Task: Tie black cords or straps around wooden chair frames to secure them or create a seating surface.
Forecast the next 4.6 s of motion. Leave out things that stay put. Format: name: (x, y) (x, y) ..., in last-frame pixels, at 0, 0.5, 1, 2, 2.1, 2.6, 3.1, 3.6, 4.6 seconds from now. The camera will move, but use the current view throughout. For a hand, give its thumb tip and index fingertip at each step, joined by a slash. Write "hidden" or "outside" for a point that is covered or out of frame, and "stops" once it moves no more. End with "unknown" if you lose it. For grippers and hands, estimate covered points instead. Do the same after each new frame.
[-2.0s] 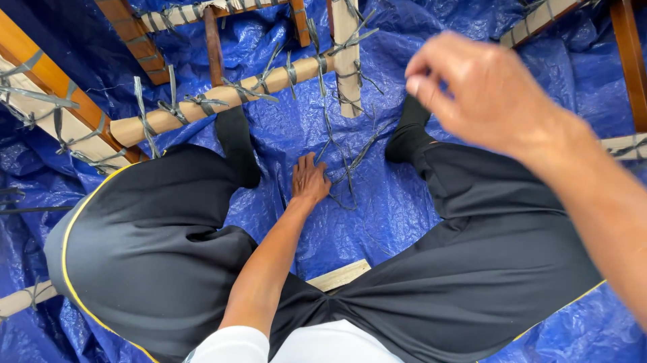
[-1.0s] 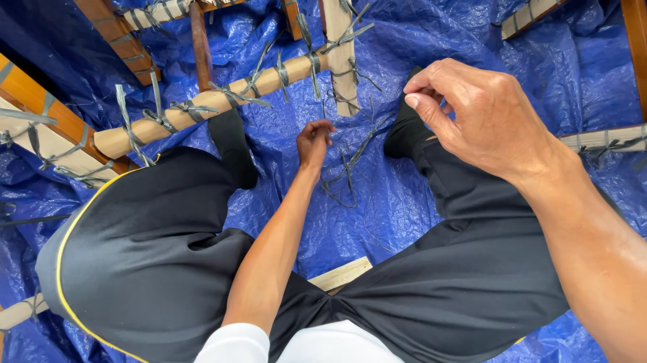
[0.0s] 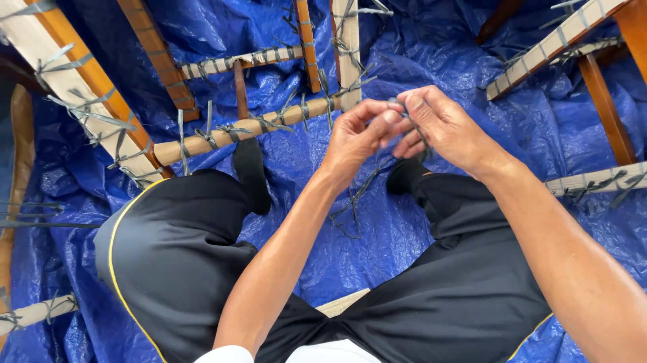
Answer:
single dark gray plastic strap: (406, 114) (357, 70) (416, 15) outside outside outside outside outside outside
left hand: (392, 115)/(399, 112) (278, 33)/(288, 36) (263, 25)/(273, 28) (288, 8)/(289, 10) outside outside outside outside outside
right hand: (412, 97)/(393, 106) (382, 91)/(380, 111) (432, 25)/(424, 28) outside outside outside outside outside outside

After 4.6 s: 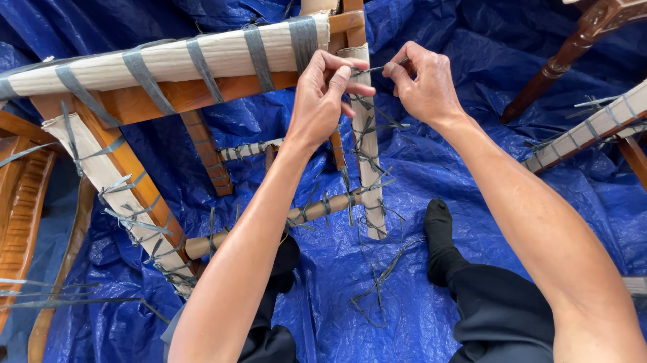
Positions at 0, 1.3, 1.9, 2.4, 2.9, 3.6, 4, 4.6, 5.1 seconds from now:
left hand: (348, 65)/(349, 70) (345, 67)/(341, 70) (373, 60)/(372, 56) (356, 71)/(355, 69) (369, 73)/(364, 72) (361, 72)/(359, 69) (367, 80)/(362, 79) (367, 88)/(359, 90) (366, 89)/(357, 90)
right hand: (388, 65)/(391, 70) (382, 62)/(382, 66) (367, 75)/(369, 67) (371, 63)/(372, 68) (374, 60)/(384, 62) (371, 75)/(374, 72) (374, 75)/(373, 79) (368, 77)/(370, 90) (364, 71)/(364, 75)

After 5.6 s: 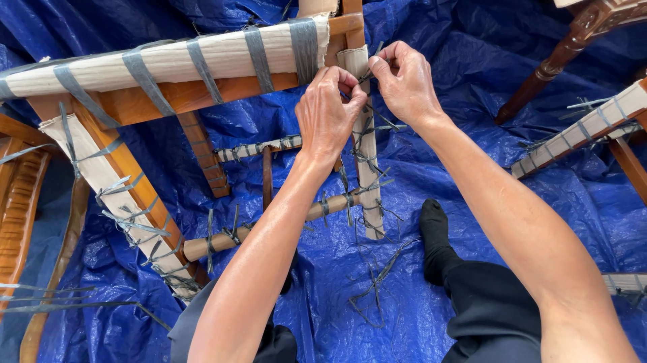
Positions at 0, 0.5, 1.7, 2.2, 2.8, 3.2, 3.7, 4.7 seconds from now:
single dark gray plastic strap: (364, 78) (364, 79) hidden hidden hidden hidden hidden (329, 122)
bunch of dark gray plastic straps: (375, 283) (375, 283) (375, 283) (375, 283) (398, 260) (397, 262) (429, 269) (255, 291)
left hand: (359, 89)/(352, 89) (359, 94)/(350, 93) (343, 203)/(343, 199) (420, 286)/(410, 255) (396, 274)/(394, 269) (392, 269)/(387, 263) (417, 262)/(420, 261) (167, 270)/(178, 265)
right hand: (372, 59)/(375, 66) (381, 48)/(388, 56) (424, 327)/(431, 304) (464, 292)/(469, 269) (466, 281)/(469, 260) (457, 286)/(461, 268) (437, 292)/(442, 275) (300, 274)/(316, 280)

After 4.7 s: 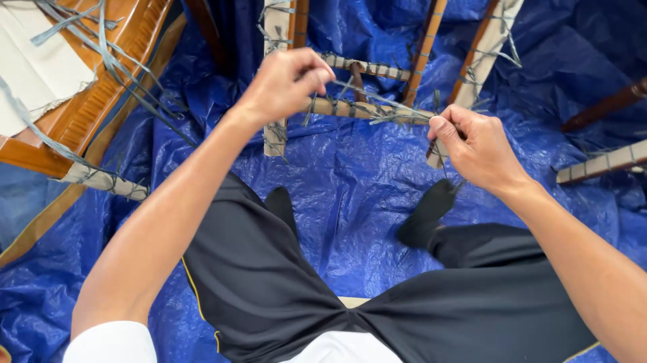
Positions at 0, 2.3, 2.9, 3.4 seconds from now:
wooden chair wrapped in cardboard: (369, 55) (364, 38) (354, 46) (364, 89)
bunch of dark gray plastic straps: (404, 109) outside outside (394, 31)
left hand: (328, 73)/(331, 77) (259, 91)/(243, 70) (257, 118)/(243, 100) (266, 124)/(257, 104)
right hand: (432, 120)/(434, 136) outside outside (423, 74)/(423, 49)

